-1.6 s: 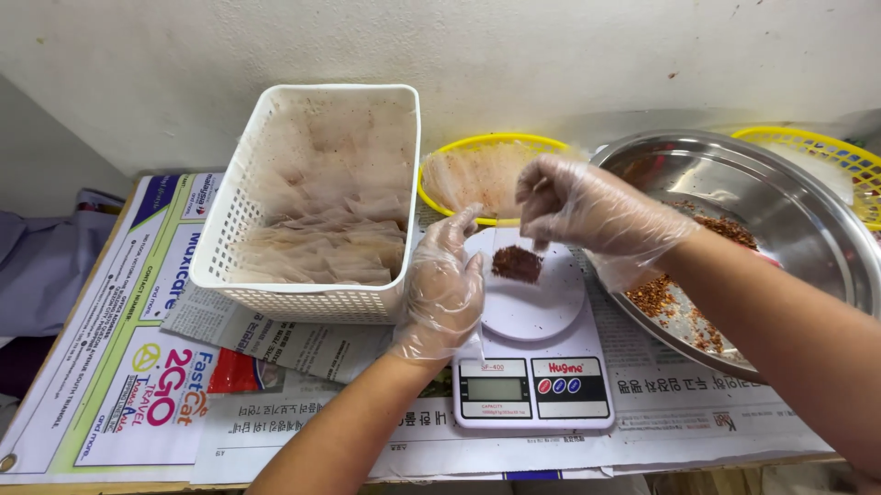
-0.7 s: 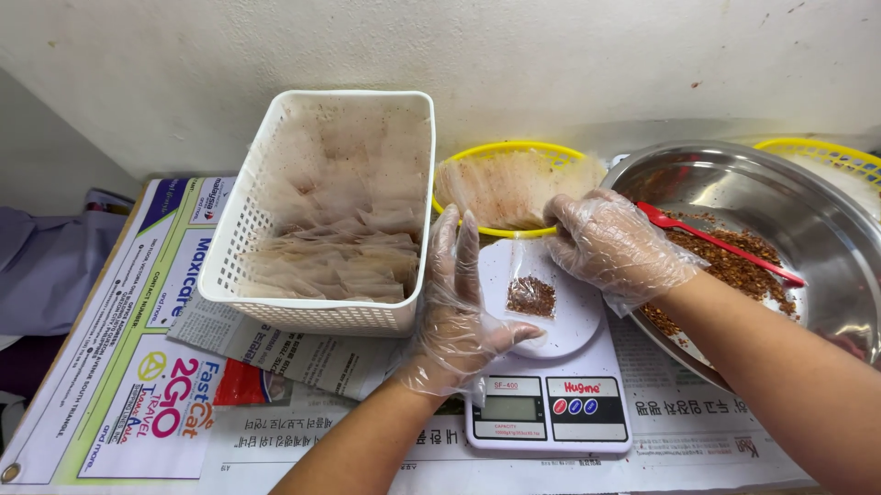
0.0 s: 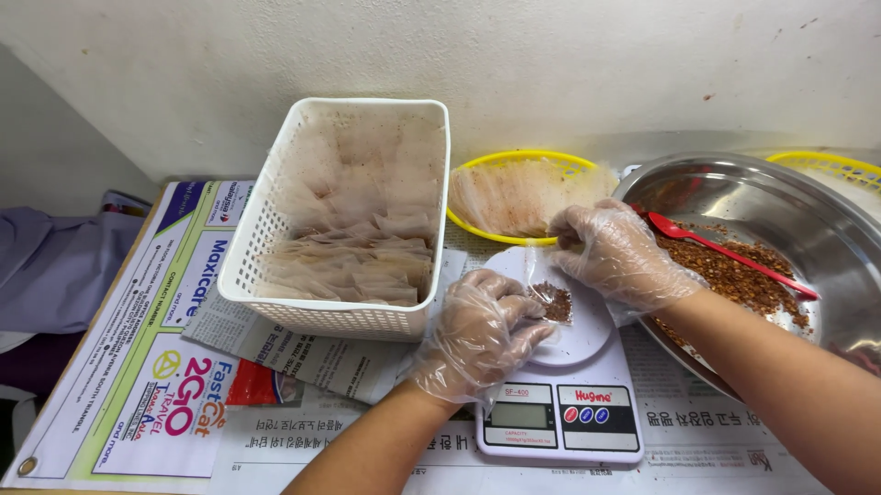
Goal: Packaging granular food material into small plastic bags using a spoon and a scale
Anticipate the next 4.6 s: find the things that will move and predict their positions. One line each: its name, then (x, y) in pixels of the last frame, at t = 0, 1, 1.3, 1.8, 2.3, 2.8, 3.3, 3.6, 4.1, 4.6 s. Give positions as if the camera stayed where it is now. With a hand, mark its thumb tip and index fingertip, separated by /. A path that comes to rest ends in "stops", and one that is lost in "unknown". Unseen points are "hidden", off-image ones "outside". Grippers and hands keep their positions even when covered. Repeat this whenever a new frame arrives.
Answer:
small clear plastic bag of chili flakes: (549, 286) (527, 283) (383, 97) (351, 153) (349, 141) hidden hidden hidden hidden hidden
left hand: (554, 327)/(537, 315) (543, 297)/(512, 249) (527, 294)/(480, 228) (520, 293)/(485, 227) (522, 289)/(488, 233) (512, 287)/(494, 233) (498, 286)/(487, 230) (504, 288)/(477, 230) (524, 298)/(532, 285) (537, 200)/(540, 188)
right hand: (555, 262)/(558, 235) (527, 258)/(535, 254) (438, 65)/(431, 76) (376, 130)/(380, 140) (376, 123)/(368, 108) (375, 156)/(384, 163) (377, 164)/(384, 171) (418, 128)/(395, 122) (744, 290)/(747, 228) (732, 304)/(742, 229)

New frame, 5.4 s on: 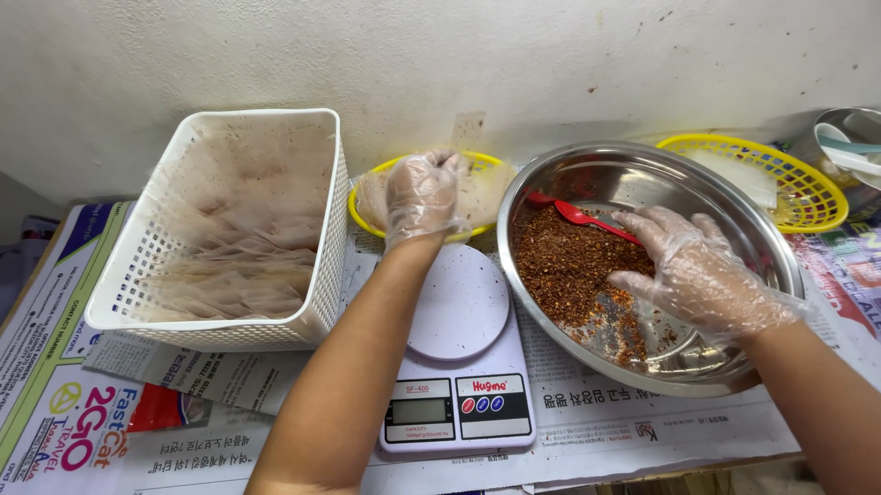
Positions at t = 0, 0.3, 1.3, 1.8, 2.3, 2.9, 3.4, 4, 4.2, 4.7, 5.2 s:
small clear plastic bag of chili flakes: hidden (551, 149) (591, 206) (584, 238) (533, 231) (546, 240) (542, 237) (550, 241) (550, 241) (539, 237) (530, 223)
red plastic spoon: (611, 230) (611, 230) (611, 230) (611, 230) (610, 231) (697, 233) (636, 223) (654, 234) (666, 198) (613, 209) (636, 173)
left hand: (456, 162)/(463, 165) (565, 173)/(558, 170) (585, 239)/(566, 196) (576, 236)/(583, 231) (511, 235)/(517, 232) (519, 246)/(529, 244) (519, 244)/(528, 242) (521, 246)/(532, 246) (523, 245)/(533, 247) (523, 240)/(529, 233) (510, 271)/(521, 220)
right hand: (613, 278)/(611, 213) (593, 201)/(580, 193) (608, 208)/(626, 212) (588, 188)/(652, 214) (625, 242)/(631, 237) (721, 228)/(720, 254) (656, 239)/(633, 227) (671, 248)/(651, 236) (705, 210)/(674, 195) (621, 205)/(611, 205) (668, 172)/(651, 164)

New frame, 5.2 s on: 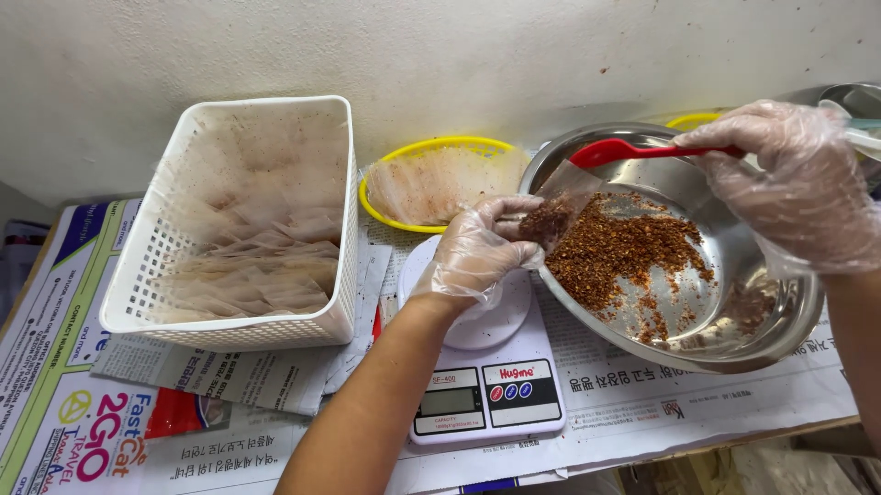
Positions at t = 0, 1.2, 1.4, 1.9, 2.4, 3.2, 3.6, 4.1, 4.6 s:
small clear plastic bag of chili flakes: (556, 206) (490, 199) (474, 208) (460, 267) (460, 267) (464, 266) (443, 264) (266, 112) (217, 136)
red plastic spoon: (668, 151) hidden hidden (638, 225) stops
left hand: (535, 257)/(544, 204) (478, 229)/(474, 210) (436, 237)/(422, 189) (438, 268)/(418, 211) (470, 290)/(404, 205) (473, 305)/(426, 216) (472, 302)/(413, 215) (441, 267)/(369, 207) (448, 265)/(361, 206)
right hand: (700, 148)/(683, 141) (498, 178)/(493, 163) (487, 184)/(479, 167) (474, 231)/(470, 192) (475, 214)/(466, 186) (474, 238)/(486, 219) (477, 229)/(476, 227) (364, 75)/(362, 89) (285, 91)/(263, 110)

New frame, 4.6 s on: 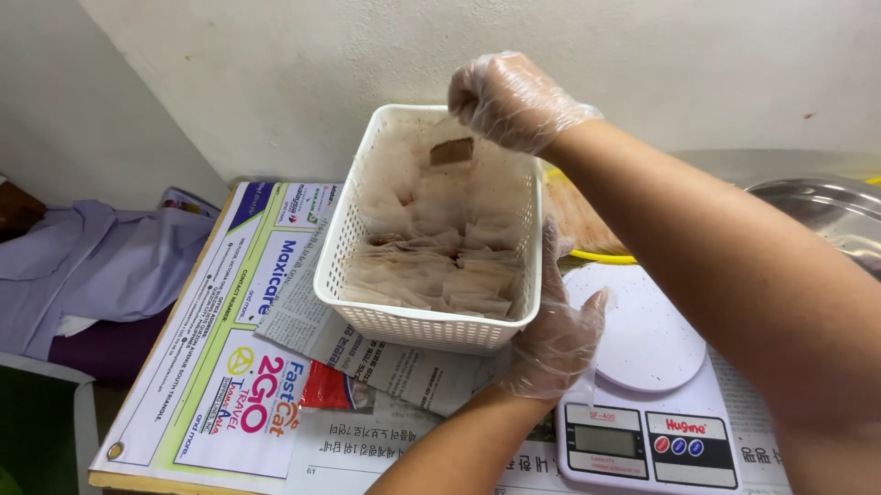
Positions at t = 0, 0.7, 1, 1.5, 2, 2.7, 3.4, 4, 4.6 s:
left hand: (612, 295)/(545, 224) (601, 298)/(546, 225) (599, 301)/(553, 230) (602, 312)/(605, 276) (596, 311)/(600, 276) (596, 308)/(600, 274) stops
right hand: (478, 106)/(454, 121) (467, 144)/(469, 166) (538, 114)/(542, 103) (655, 231)/(677, 212) (591, 211)/(598, 203) (610, 206)/(625, 200) (617, 204)/(628, 198) (620, 203)/(623, 201) (628, 195)/(627, 200)

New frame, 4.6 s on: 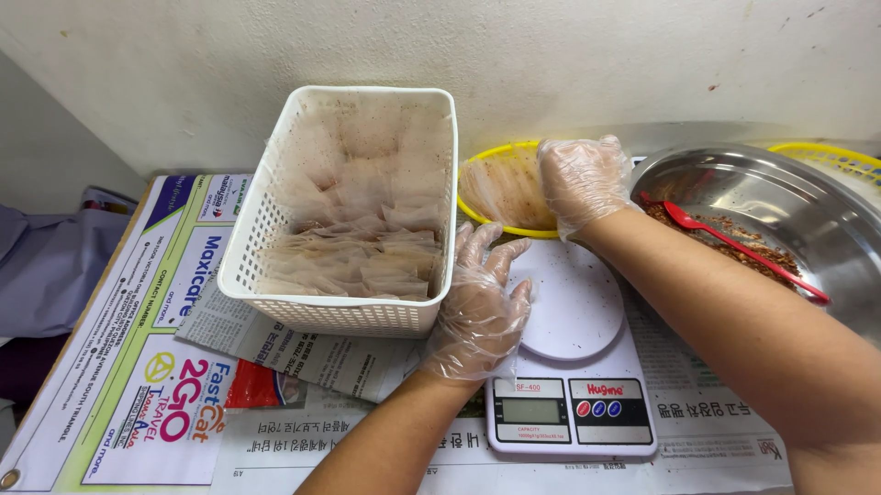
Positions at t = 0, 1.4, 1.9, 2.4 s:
small empty clear plastic bag: hidden (705, 258) (711, 238) (671, 249)
left hand: (525, 284)/(527, 246) (728, 262)/(710, 246) (698, 222)/(665, 233) (655, 235)/(623, 258)
right hand: (560, 171)/(559, 176) (736, 238)/(737, 236) (749, 211)/(751, 250) (722, 255)/(725, 253)

